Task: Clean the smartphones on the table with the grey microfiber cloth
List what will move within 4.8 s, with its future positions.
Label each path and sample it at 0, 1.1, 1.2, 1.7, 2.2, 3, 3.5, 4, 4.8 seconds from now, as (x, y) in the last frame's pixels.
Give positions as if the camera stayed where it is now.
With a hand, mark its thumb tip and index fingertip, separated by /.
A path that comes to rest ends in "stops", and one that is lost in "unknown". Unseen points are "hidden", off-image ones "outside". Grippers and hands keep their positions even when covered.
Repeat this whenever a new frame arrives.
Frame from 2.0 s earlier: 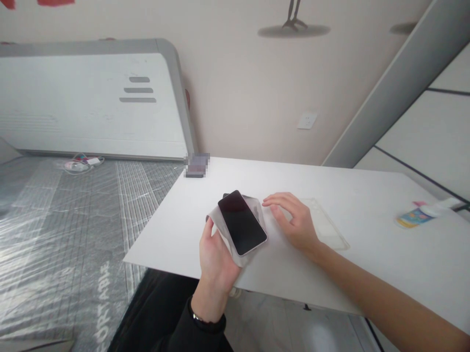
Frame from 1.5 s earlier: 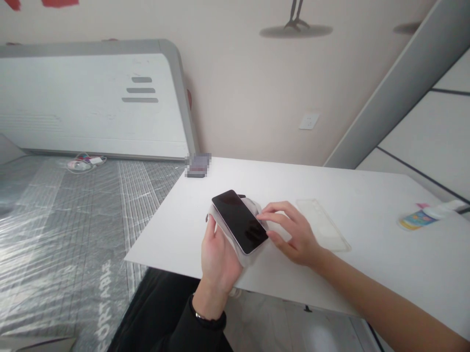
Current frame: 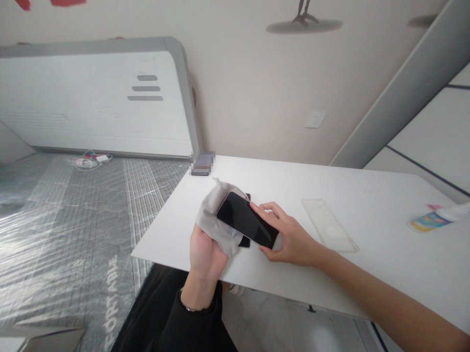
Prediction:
grey microfiber cloth: (218, 217) (223, 213) (229, 213) (224, 218) (226, 219) (226, 218) (226, 219) (227, 219) (231, 222)
left hand: (212, 205)/(223, 190) (232, 204)/(234, 204) (234, 206)/(237, 212) (239, 221)/(238, 207) (240, 218)/(237, 215) (241, 216)/(238, 214) (243, 216)/(238, 213) (242, 215)/(239, 212) (235, 209)/(233, 206)
right hand: (264, 244)/(249, 202) (264, 241)/(251, 204) (264, 242)/(251, 204) (266, 240)/(252, 205) (265, 240)/(253, 203) (265, 242)/(254, 201) (265, 242)/(253, 201) (264, 244)/(253, 200) (259, 238)/(255, 195)

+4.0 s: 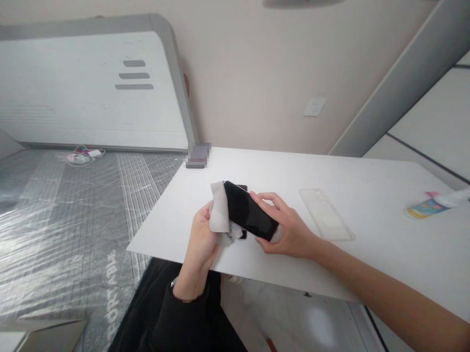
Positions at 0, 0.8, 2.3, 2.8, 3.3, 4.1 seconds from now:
lavender smartphone with black screen: (250, 210) (249, 205) (246, 212) (257, 208) (254, 219) (261, 202)
grey microfiber cloth: (221, 211) (226, 214) hidden (218, 214) (212, 207) (217, 219)
left hand: (237, 208)/(234, 204) (230, 201)/(228, 198) unknown
right hand: (260, 235)/(248, 191) (255, 229)/(251, 186) (256, 233)/(249, 187) (253, 216)/(252, 204) (257, 233)/(242, 203) (261, 221)/(252, 191)

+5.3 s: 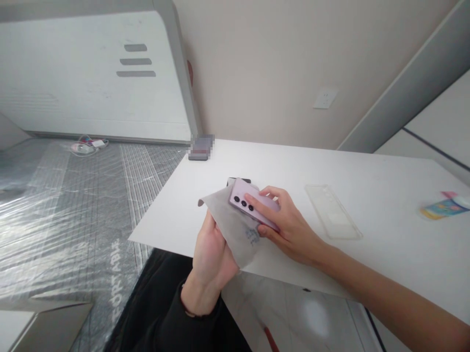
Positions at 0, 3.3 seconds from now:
grey microfiber cloth: (233, 223) (261, 198)
left hand: (220, 197)/(249, 191) (287, 216)/(269, 184)

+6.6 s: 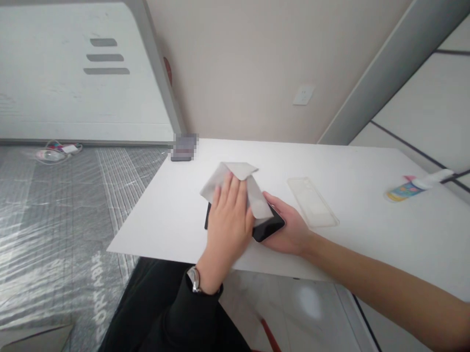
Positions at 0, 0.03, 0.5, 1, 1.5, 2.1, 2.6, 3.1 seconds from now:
lavender smartphone with black screen: (255, 207) (255, 208) (262, 203) (253, 211) (255, 220) (235, 215) (233, 217) (235, 209)
grey microfiber cloth: (235, 187) (231, 184) (250, 191) (213, 190) (220, 211) (207, 201) (204, 200) (209, 198)
left hand: (247, 206)/(247, 179) (241, 202)/(240, 175) (260, 215)/(267, 187) (201, 180)/(219, 174) (209, 193)/(228, 187) (196, 194)/(213, 181) (194, 192)/(217, 180) (200, 192)/(217, 178)
right hand: (255, 193)/(242, 198) (255, 193)/(242, 198) (259, 193)/(251, 192) (256, 207)/(240, 203) (262, 212)/(238, 206) (236, 215)/(237, 221) (229, 239)/(236, 199) (238, 233)/(233, 195)

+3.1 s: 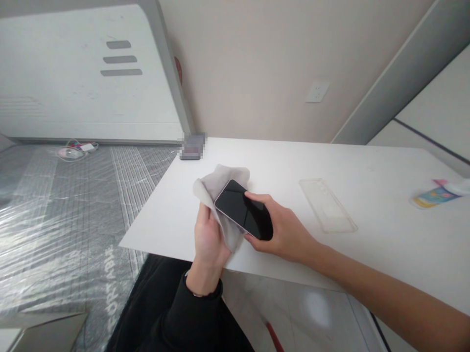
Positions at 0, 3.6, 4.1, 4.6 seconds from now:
lavender smartphone with black screen: (244, 210) (264, 220) (254, 203) (262, 197)
grey microfiber cloth: (217, 198) hidden (232, 207) (223, 200)
right hand: (246, 235)/(242, 196) (250, 230)/(245, 191) (246, 228)/(262, 175) (255, 200)/(269, 187)

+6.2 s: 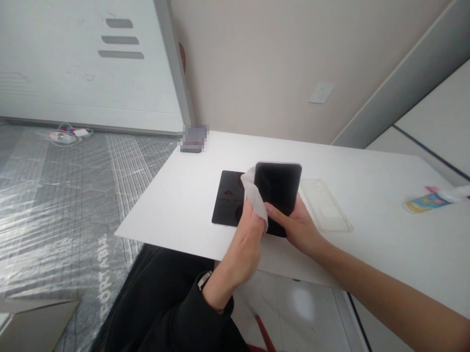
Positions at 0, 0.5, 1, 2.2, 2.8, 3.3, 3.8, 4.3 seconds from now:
lavender smartphone with black screen: (278, 198) (287, 190) (288, 188) (273, 193) (275, 191) (279, 192) (278, 193) (281, 200)
grey microfiber cloth: hidden hidden (268, 228) (242, 221) (255, 223) (250, 215) (251, 218) (258, 223)
right hand: (263, 200)/(264, 184) (282, 181)/(274, 171) (286, 176)/(279, 170) (284, 179)/(288, 158) (282, 178)/(284, 153) (282, 183)/(286, 155) (284, 183)/(289, 158) (284, 184)/(287, 161)

